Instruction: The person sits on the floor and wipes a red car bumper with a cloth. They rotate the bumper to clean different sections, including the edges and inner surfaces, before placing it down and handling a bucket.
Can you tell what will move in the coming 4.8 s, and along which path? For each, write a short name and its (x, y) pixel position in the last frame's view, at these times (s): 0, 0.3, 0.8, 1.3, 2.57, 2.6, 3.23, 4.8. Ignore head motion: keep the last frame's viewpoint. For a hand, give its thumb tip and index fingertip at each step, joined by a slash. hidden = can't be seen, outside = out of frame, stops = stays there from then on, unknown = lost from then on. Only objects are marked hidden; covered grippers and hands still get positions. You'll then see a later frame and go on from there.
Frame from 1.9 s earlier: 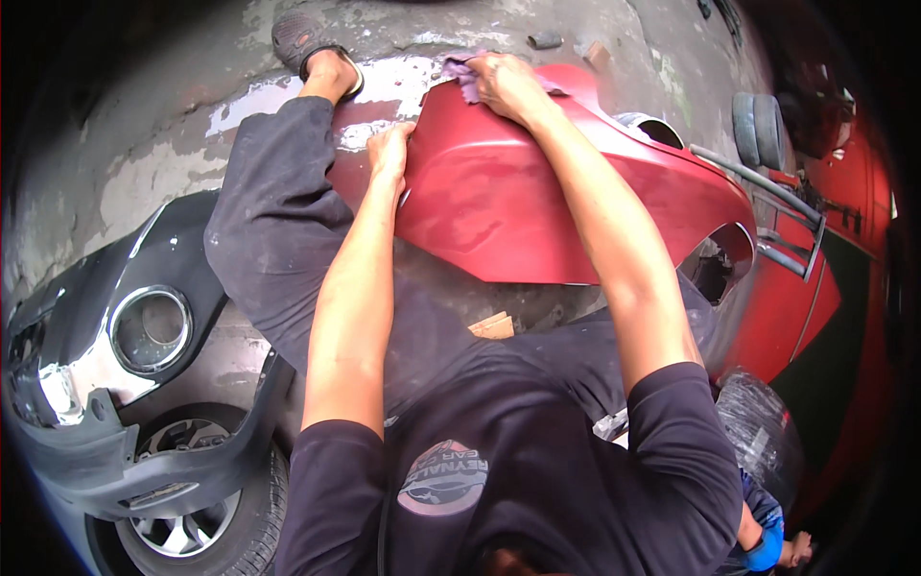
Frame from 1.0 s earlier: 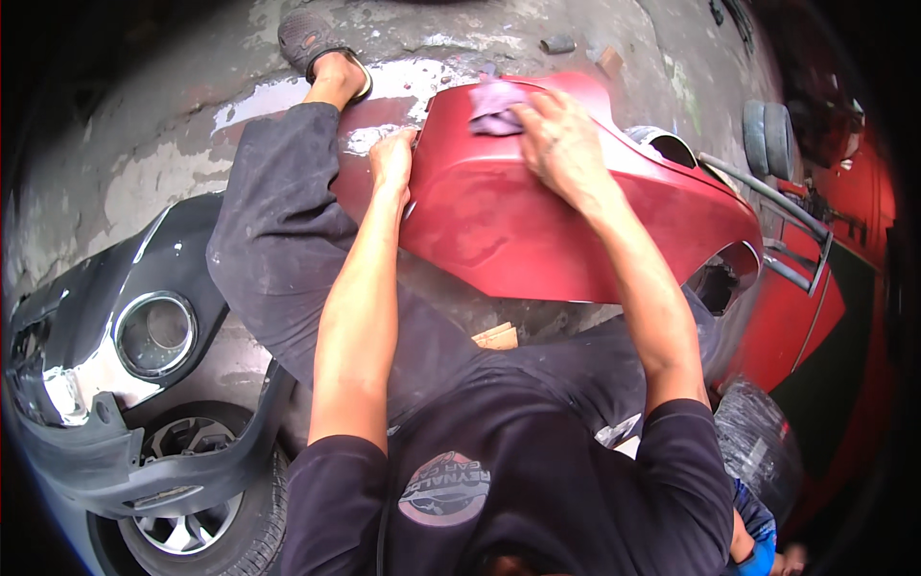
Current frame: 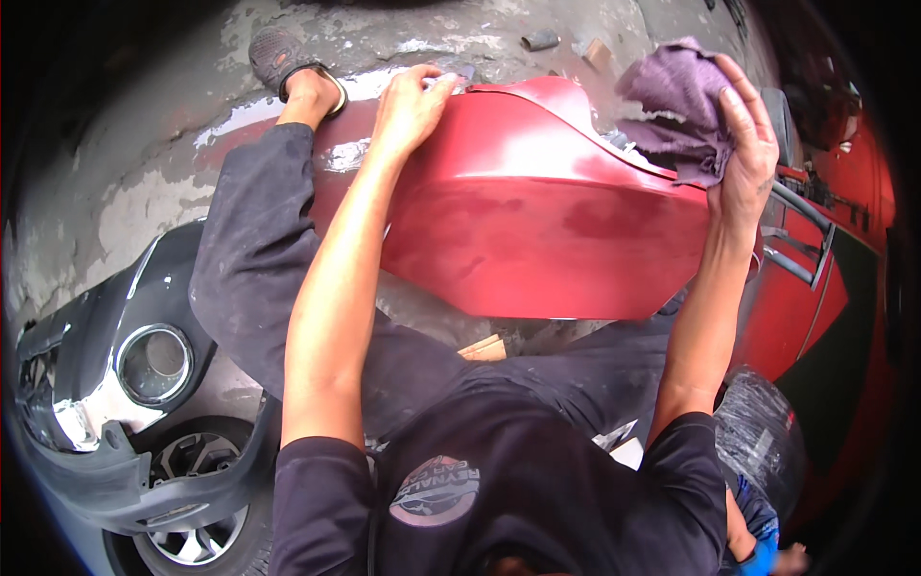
red car bumper: (561, 216) (553, 216) (532, 222) (541, 221) (567, 212) (577, 216) (636, 216) (652, 239)
purple cloth: (679, 108) (573, 146) (551, 126) (617, 207) (627, 273) (648, 270) (722, 211) hidden
left hand: (449, 80)/(434, 80) (396, 125)/(403, 138) (397, 122)/(405, 128) (391, 132)/(392, 144) (374, 141)/(352, 119) (381, 141)/(359, 117) (518, 280)/(534, 236) (413, 128)/(415, 88)
right hand: (727, 96)/(718, 64) (588, 172)/(584, 146) (568, 161)/(559, 133) (591, 254)/(598, 221) (626, 311)/(627, 291) (649, 306)/(653, 284) (676, 227)/(702, 201) (758, 232)/(757, 221)

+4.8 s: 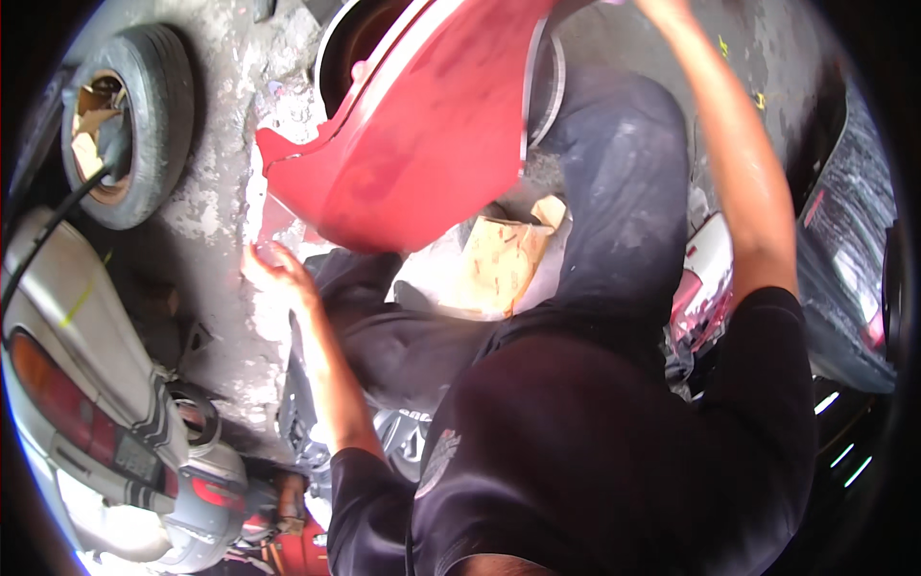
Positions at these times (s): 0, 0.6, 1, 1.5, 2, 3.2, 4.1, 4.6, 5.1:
red car bumper: (439, 108) outside outside outside outside outside outside outside outside
purple cloth: hidden outside outside outside outside hidden outside (620, 7) (673, 1)
left hand: (276, 243)/(252, 240) (529, 26)/outside (505, 43)/outside (527, 52)/outside (535, 35)/outside outside outside outside outside

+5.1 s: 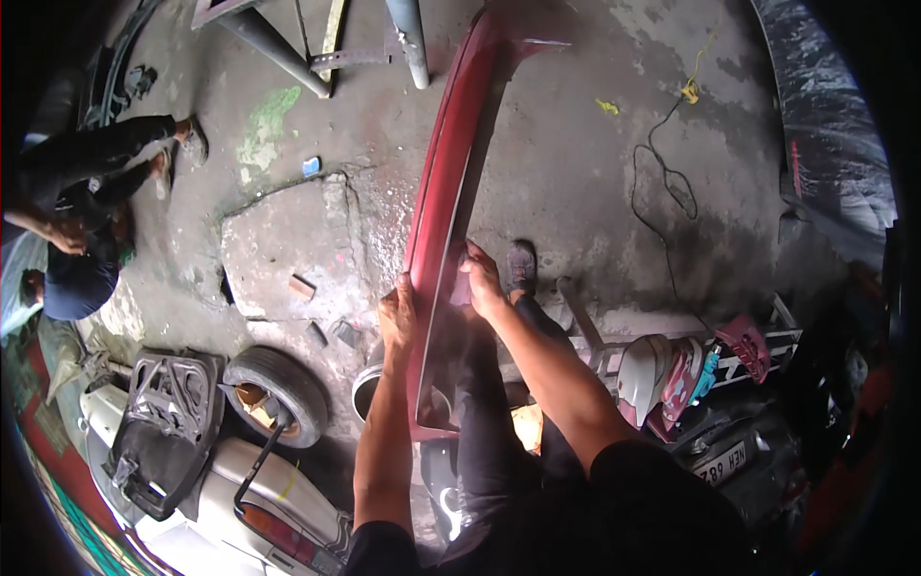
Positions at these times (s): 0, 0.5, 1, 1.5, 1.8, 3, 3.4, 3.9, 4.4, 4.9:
red car bumper: (449, 202) (456, 213) outside hidden hidden hidden hidden hidden hidden hidden
purple cloth: (460, 285) (455, 394) (512, 505) hidden hidden hidden hidden hidden hidden hidden
left hand: (404, 274)/(411, 306) (359, 443)/(366, 469) unknown
right hand: (461, 271)/(456, 238) (457, 386)/(444, 343) (509, 519)/(419, 358) unknown

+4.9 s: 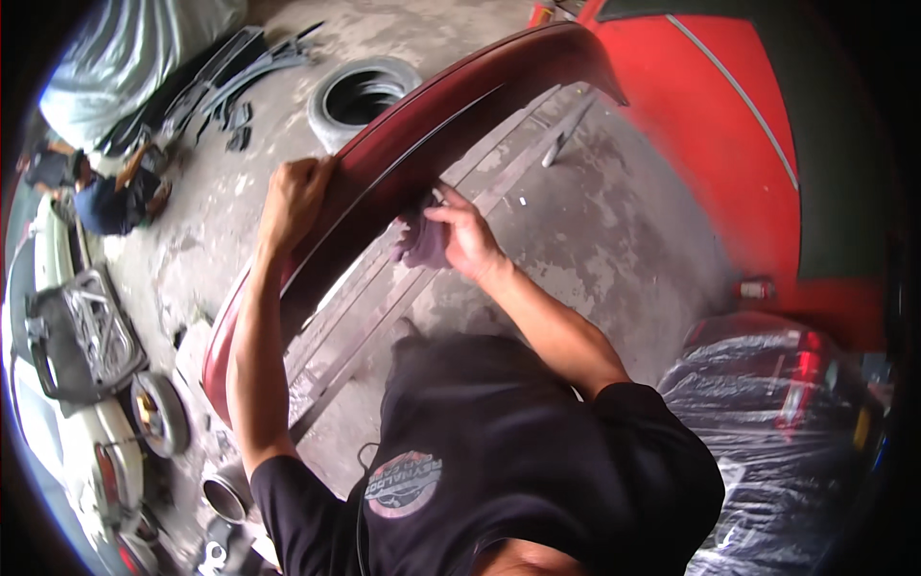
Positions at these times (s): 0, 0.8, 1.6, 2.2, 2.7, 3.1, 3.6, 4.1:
red car bumper: (391, 170) (403, 165) (417, 166) (413, 146) (410, 138) (401, 146) (396, 163) (426, 142)
purple cloth: (422, 238) (434, 247) (441, 250) (429, 228) (427, 215) (438, 210) (443, 216) (503, 204)
left hand: (329, 156)/(317, 182) (342, 160)/(328, 186) (354, 162)/(341, 190) (342, 150)/(323, 182) (341, 140)/(321, 170) (347, 139)/(334, 166) (343, 163)/(334, 175) (335, 166)/(327, 176)
right hand: (429, 211)/(418, 176) (443, 218)/(434, 181) (446, 224)/(441, 188) (432, 203)/(428, 174) (429, 188)/(426, 161) (439, 188)/(426, 163) (443, 189)/(430, 173) (514, 176)/(503, 159)

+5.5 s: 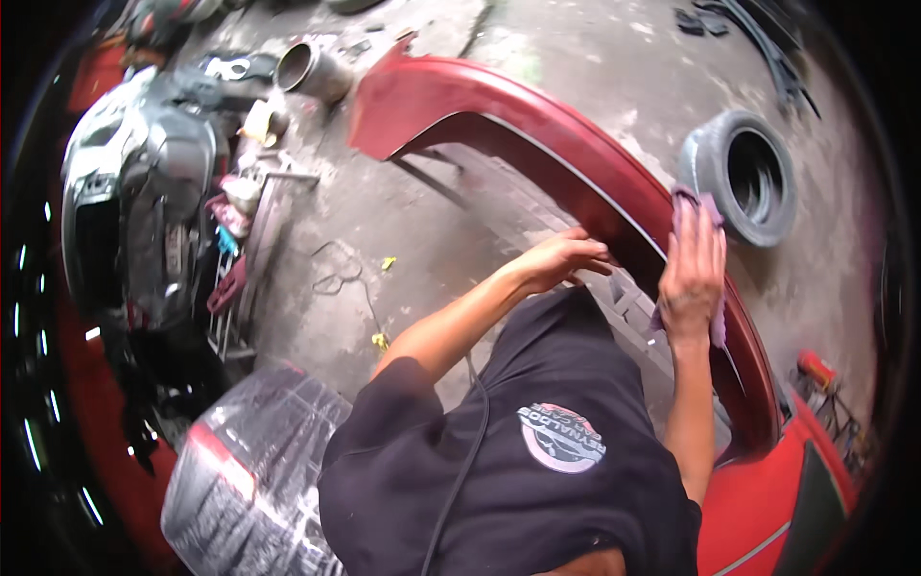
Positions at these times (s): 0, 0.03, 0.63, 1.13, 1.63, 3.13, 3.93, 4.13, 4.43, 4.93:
red car bumper: (590, 173) (583, 169) (732, 337) (743, 399) (763, 404) (731, 288) (633, 284) (607, 302) (609, 311) (690, 390)
purple cloth: (694, 210) (686, 194) (757, 345) (680, 470) (694, 465) (707, 447) (692, 462) (692, 473) (701, 478) (700, 477)
left hand: (591, 244)/(599, 243) (597, 244)/(603, 244) (591, 293)/(595, 290) (744, 398)/(765, 373) (757, 399)/(770, 373) (791, 316)/(773, 295) (506, 178)/(522, 166) (494, 192)/(511, 178) (493, 183)/(506, 168) (476, 159)/(476, 143)
right hand: (676, 238)/(688, 203) (657, 222)/(669, 186) (720, 366)/(746, 348) (693, 481)/(694, 471) (714, 471)/(716, 460) (732, 461)/(727, 447) (711, 480)/(720, 477) (703, 476)/(724, 474) (713, 480)/(726, 478) (730, 485)/(729, 475)

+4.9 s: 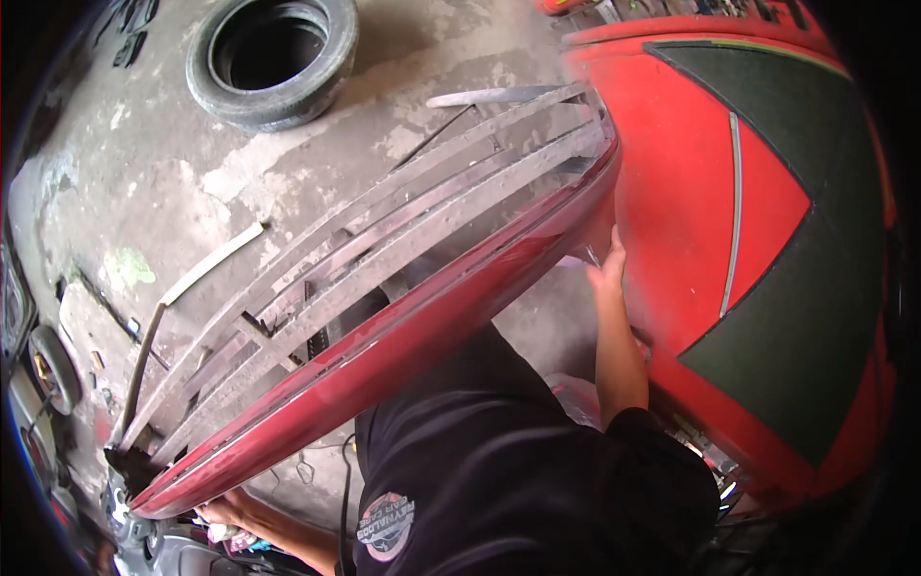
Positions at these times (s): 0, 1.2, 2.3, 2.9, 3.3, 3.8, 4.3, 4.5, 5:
red car bumper: (410, 338) (319, 264) (224, 330) (209, 357) (222, 362) (240, 332) (327, 213) (399, 235) (395, 192)
purple cloth: (578, 259) (573, 233) (630, 155) (624, 149) (630, 153) (628, 165) (627, 203) (644, 154) (550, 96)
left hand: (184, 491)/(174, 478) (174, 471)/(174, 459) (173, 425)/(166, 385) (180, 416)/(172, 375) (195, 439)/(178, 398) (183, 435)/(171, 402) (264, 403)/(280, 393) (294, 350)/(267, 332) (199, 231)/(215, 231)
right hand: (616, 223)/(604, 213) (608, 207)/(602, 211) (656, 136)/(657, 114) (664, 128)/(662, 104) (668, 129)/(667, 105) (661, 147)/(663, 120) (653, 189)/(656, 169) (634, 174)/(642, 151) (556, 124)/(563, 104)

